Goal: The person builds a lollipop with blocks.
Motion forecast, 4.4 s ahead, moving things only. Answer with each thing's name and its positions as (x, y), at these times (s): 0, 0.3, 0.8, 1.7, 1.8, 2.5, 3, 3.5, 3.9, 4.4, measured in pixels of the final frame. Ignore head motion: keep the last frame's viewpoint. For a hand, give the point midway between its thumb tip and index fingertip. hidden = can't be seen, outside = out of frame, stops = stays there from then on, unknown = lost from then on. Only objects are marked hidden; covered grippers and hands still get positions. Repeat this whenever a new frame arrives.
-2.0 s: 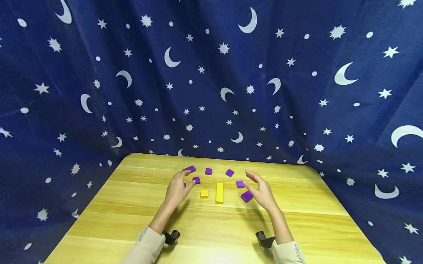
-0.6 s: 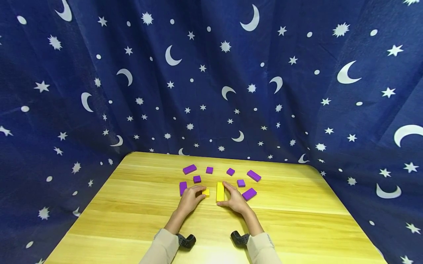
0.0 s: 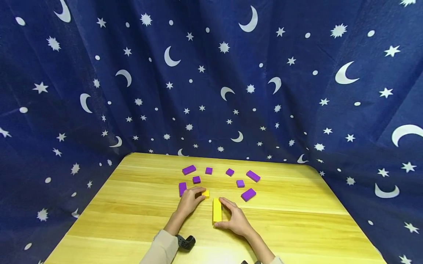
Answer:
small yellow square block: (206, 194) (206, 194) (207, 194) (213, 195) (213, 195) stops
left hand: (209, 195) (210, 196) (209, 196) (214, 195) (215, 195) (217, 198) stops

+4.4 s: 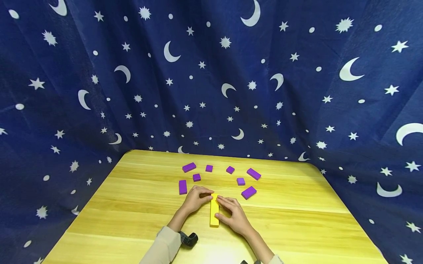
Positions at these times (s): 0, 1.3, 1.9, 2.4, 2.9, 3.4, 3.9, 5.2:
purple rectangular block: (182, 187) (182, 187) (182, 187) (182, 187) (183, 186) (183, 186) (192, 193) (214, 190)
left hand: (217, 197) (217, 197) (217, 197) (208, 188) (187, 187) (186, 188) (195, 194) (214, 191)

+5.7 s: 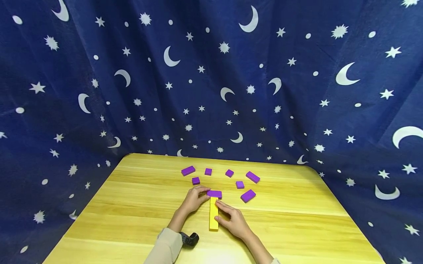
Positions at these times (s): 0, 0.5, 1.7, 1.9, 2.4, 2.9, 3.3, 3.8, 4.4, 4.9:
small purple square block: (196, 180) (196, 180) (197, 180) (204, 182) (208, 186) (210, 186) stops
left hand: (214, 195) (214, 195) (201, 182) (207, 184) (210, 185) (213, 187) (213, 188) (212, 185) (211, 172) (212, 175)

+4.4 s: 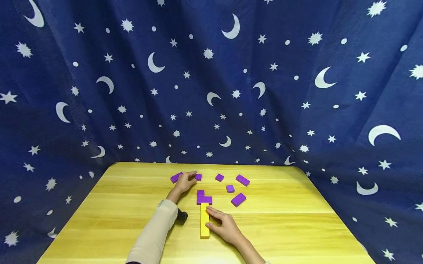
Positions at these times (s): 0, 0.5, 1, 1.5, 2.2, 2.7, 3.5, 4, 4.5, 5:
small purple square block: (198, 177) (199, 179) (199, 180) (209, 188) (208, 192) stops
left hand: (200, 177) (201, 180) (202, 181) (212, 190) (211, 194) (211, 194) (205, 192) (203, 190) (177, 177) (179, 181)

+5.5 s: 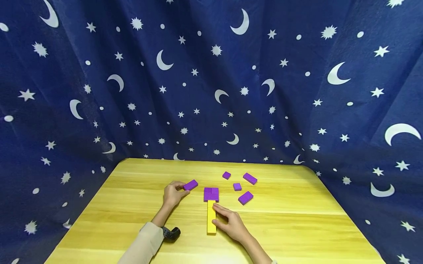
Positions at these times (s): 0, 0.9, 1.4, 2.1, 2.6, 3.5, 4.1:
purple rectangular block: (190, 186) (192, 188) (192, 188) (195, 189) (196, 189) (200, 188) (200, 188)
left hand: (191, 191) (193, 187) (194, 189) (199, 190) (200, 190) (203, 190) (204, 189)

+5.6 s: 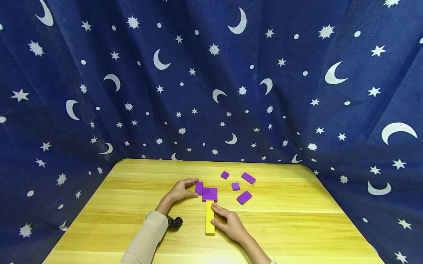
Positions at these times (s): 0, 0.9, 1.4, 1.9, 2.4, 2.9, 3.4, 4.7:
small purple square block: (225, 175) (225, 175) (224, 176) (224, 175) (224, 175) (212, 180) (207, 184) (205, 185)
right hand: (216, 216) (227, 182) (231, 176) (231, 177) (231, 177) (218, 181) (213, 186) (215, 182)

